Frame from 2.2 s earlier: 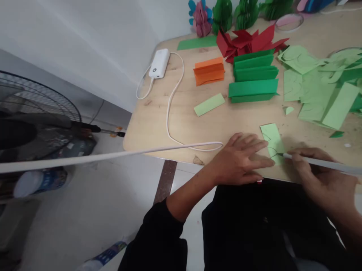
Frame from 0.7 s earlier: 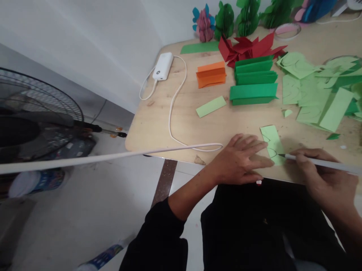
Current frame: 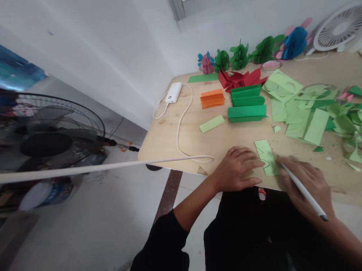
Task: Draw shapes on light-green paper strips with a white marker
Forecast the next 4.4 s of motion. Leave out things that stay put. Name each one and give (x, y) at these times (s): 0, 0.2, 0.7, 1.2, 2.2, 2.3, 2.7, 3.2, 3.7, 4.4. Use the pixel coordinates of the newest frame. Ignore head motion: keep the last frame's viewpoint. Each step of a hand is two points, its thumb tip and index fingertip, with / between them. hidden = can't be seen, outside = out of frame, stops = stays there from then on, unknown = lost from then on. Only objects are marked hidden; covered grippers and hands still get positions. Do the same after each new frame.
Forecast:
white marker: (303, 191) (300, 191) (294, 188) (288, 186) (291, 187) (292, 188) (297, 191) (293, 187) (309, 186) (324, 148)
light-green paper strip with drawn curves: (266, 157) (266, 157) (266, 157) (267, 158) (271, 160) (272, 161) (274, 161) (276, 161) (295, 158) (320, 133)
wavy light-green paper template: (264, 160) (264, 160) (263, 156) (262, 155) (241, 158) (241, 154) (245, 152) (239, 153) stops
left hand: (262, 183)/(264, 167) (261, 164)/(259, 156) (263, 160)/(259, 156) (259, 155)/(259, 147) (225, 158)/(229, 158) (225, 156)/(229, 155) (240, 162)/(243, 155) (274, 177)/(268, 170) (267, 176)/(269, 167) (303, 147)/(307, 126)
right hand: (283, 173)/(275, 161) (282, 174)/(275, 161) (279, 171)/(272, 157) (277, 175)/(269, 158) (282, 176)/(275, 158) (284, 176)/(276, 160) (284, 177)/(282, 164) (283, 171)/(280, 161) (299, 165)/(297, 160) (324, 132)/(319, 131)

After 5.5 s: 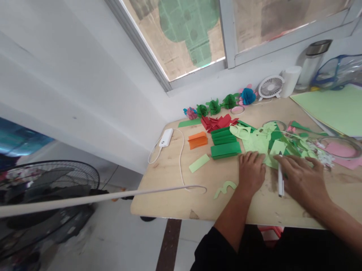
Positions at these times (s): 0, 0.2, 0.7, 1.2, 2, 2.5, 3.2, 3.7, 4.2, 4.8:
white marker: (281, 178) (278, 174) (280, 167) (307, 165) (290, 157) (286, 168) (301, 205) (292, 214) (287, 210) (249, 198)
plain light-green paper strip: (199, 163) (199, 163) (199, 163) (199, 163) (199, 163) (199, 163) (199, 163) (203, 162) (218, 174) (218, 178)
left hand: (264, 164)/(266, 156) (264, 164)/(265, 156) (264, 164)/(265, 159) (265, 164)/(266, 159) (268, 158)/(263, 145) (260, 146)/(266, 142) (231, 169)/(233, 162) (201, 169)/(198, 166) (216, 182)/(216, 175) (215, 183)/(219, 182)
right hand: (284, 168)/(275, 158) (283, 165)/(273, 157) (291, 157)/(286, 154) (290, 157)/(298, 151) (287, 154)/(289, 146) (283, 161)/(282, 155) (275, 185)/(273, 178) (269, 197)/(266, 189) (267, 197)/(265, 187) (239, 189)/(235, 182)

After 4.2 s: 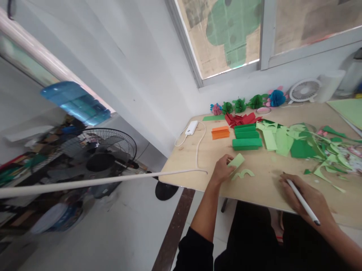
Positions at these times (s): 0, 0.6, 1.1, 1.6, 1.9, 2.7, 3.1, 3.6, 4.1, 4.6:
white marker: (302, 200) (263, 186) (264, 184) (264, 186) (277, 192) (271, 190) (282, 197) (277, 191) (274, 190) (281, 190)
wavy light-green paper template: (243, 174) (246, 176) (249, 180) (247, 181) (257, 179) (254, 176) (263, 175) (260, 172) (263, 170) (268, 169)
plain light-green paper strip: (236, 162) (236, 164) (236, 166) (239, 168) (244, 174) (244, 177) (249, 180) (258, 182) (258, 182) (260, 187)
left hand: (233, 169)/(234, 163) (233, 168)/(236, 169) (233, 171)/(234, 162) (235, 172)/(237, 165) (240, 173)/(241, 167) (237, 181)/(242, 177) (246, 193)/(246, 184) (258, 196)/(256, 185) (258, 191)/(255, 185) (252, 183)/(251, 175)
right hand: (282, 185)/(281, 179) (255, 176)/(252, 172) (257, 174)/(253, 171) (258, 174)/(250, 174) (273, 180)/(267, 177) (268, 178)/(260, 178) (280, 187)/(272, 179) (274, 183)/(268, 176) (270, 179)/(268, 175) (280, 180)/(276, 176)

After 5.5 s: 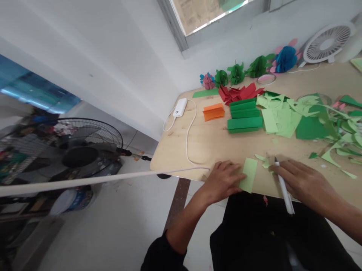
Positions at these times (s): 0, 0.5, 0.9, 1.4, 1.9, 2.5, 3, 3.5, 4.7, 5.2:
white marker: (284, 187) (285, 189) (287, 197) (283, 199) (284, 195) (284, 195) (286, 192) (283, 192) (277, 189) (279, 190)
wavy light-green paper template: (263, 160) (276, 168) (262, 169) (261, 174) (261, 170) stops
plain light-green paper strip: (248, 175) (258, 166) (258, 163) (260, 163) (260, 163) (262, 166) stops
left hand: (242, 192)/(246, 179) (261, 182)/(255, 168) (252, 177)/(256, 169) (252, 176)/(259, 174) (251, 173)/(252, 167) (261, 179)/(258, 176) (259, 176)/(258, 175) (260, 176)/(261, 173) (261, 176)/(260, 171) (260, 174)/(259, 169)
right hand: (281, 176)/(269, 171) (278, 174)/(275, 168) (275, 183)/(270, 172) (272, 185)/(266, 173) (274, 183)/(267, 171) (274, 182)/(268, 172) (276, 180)/(270, 170) (274, 180)/(268, 170) (271, 179)/(261, 168) (271, 180)/(263, 171)

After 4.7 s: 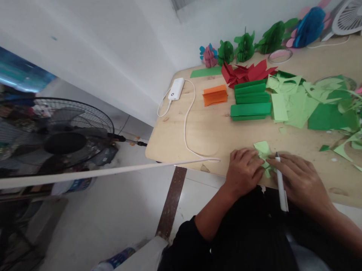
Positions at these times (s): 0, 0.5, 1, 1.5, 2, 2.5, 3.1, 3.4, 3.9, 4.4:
right hand: (275, 172)/(266, 161) (275, 173)/(267, 164) (277, 174)/(267, 163) (278, 172)/(271, 165) (277, 172)/(272, 165) (278, 173)/(272, 165) (278, 173)/(271, 166) stops

